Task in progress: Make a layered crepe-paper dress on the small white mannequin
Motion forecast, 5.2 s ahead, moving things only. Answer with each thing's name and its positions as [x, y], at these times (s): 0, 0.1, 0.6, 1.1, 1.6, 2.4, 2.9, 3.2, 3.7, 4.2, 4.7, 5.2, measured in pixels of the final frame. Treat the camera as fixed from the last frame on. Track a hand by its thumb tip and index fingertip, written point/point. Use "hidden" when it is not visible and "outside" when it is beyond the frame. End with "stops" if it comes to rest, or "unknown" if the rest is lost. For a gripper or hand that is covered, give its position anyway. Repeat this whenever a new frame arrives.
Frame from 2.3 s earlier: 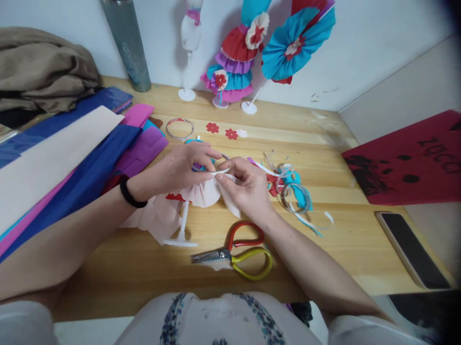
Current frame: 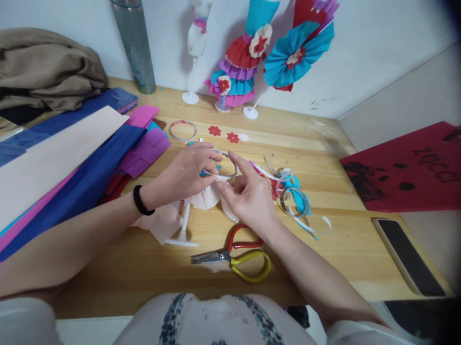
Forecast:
right hand: [217, 181]/[225, 154] [217, 182]/[228, 151] [225, 182]/[232, 189] [228, 181]/[227, 186] [226, 179]/[231, 185] [227, 177]/[225, 175] [222, 179]/[225, 182] [226, 181]/[221, 171] [227, 179]/[232, 185] [225, 179]/[226, 185] [224, 179]/[224, 185] [223, 177]/[228, 183]

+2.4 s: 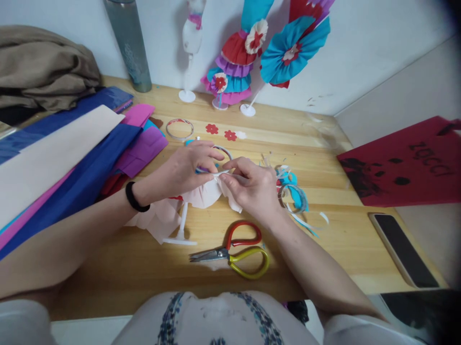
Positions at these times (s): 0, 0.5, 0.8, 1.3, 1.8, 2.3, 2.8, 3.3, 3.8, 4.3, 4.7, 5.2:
right hand: [224, 175]/[222, 174] [220, 177]/[222, 180] [223, 179]/[218, 169] [225, 177]/[229, 183] [222, 177]/[223, 184] [221, 178]/[221, 183] [220, 175]/[225, 181] [219, 175]/[221, 170] [216, 175]/[220, 174] [215, 179]/[220, 154] [225, 172]/[232, 156] [220, 174]/[225, 163]

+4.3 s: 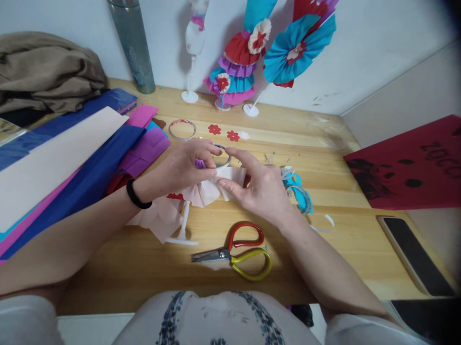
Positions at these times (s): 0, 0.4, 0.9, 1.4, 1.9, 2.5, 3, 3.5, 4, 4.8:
right hand: [217, 179]/[222, 155] [227, 172]/[234, 156] [221, 174]/[226, 163] [223, 172]/[234, 165] [223, 175]/[221, 179] [227, 172]/[227, 177] [226, 175]/[227, 180] [227, 173]/[230, 175] [229, 171]/[230, 177] [231, 176]/[231, 180]

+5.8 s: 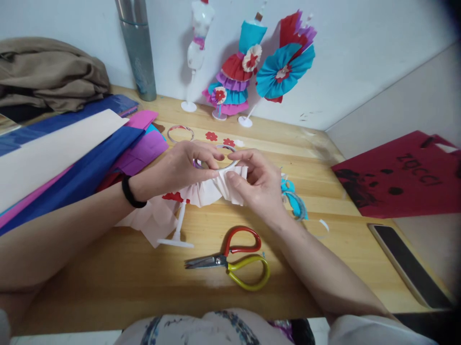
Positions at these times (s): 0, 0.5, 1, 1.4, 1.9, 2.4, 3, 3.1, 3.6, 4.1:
left hand: [220, 172]/[216, 173] [221, 175]/[214, 173] [222, 173]/[215, 174] [221, 174]/[215, 175] [219, 174]/[215, 174] [218, 176]/[216, 175] [218, 179]/[215, 185] [219, 178]/[215, 182] [218, 174]/[216, 175] [216, 172]/[214, 177]
right hand: [227, 174]/[228, 161] [225, 175]/[227, 153] [224, 175]/[226, 149] [228, 175]/[228, 148] [225, 174]/[229, 146] [227, 170]/[231, 148] [224, 174]/[229, 162] [223, 176]/[227, 157] [228, 164]/[232, 173] [221, 181]/[220, 188]

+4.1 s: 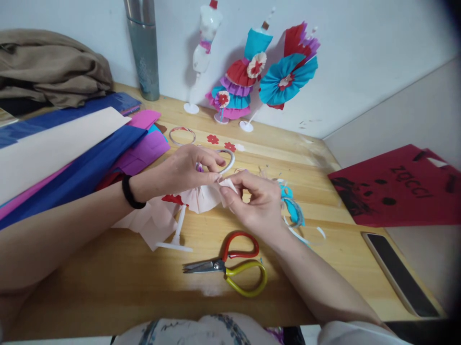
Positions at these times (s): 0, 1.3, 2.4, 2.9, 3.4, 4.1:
thin roll of double-sided tape: [221, 161] [224, 162] [225, 163] [229, 169] [226, 167] [224, 167]
left hand: [218, 177]/[216, 182] [222, 180]/[217, 183] [224, 182]/[215, 191] [223, 180]/[217, 187] stops
right hand: [224, 186]/[222, 192] [227, 180]/[230, 185] [220, 184]/[233, 187] [221, 182]/[232, 186] [229, 179]/[233, 188] [230, 177]/[235, 186]

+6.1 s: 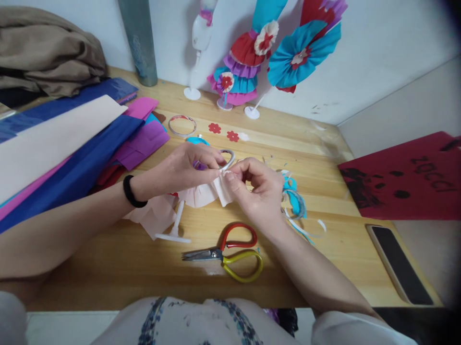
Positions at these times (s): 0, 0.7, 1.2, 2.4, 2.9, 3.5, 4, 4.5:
right hand: [227, 173]/[230, 182] [227, 170]/[234, 181] [232, 170]/[235, 180] [220, 176]/[228, 178] [217, 180]/[222, 178] [225, 174]/[228, 181] stops

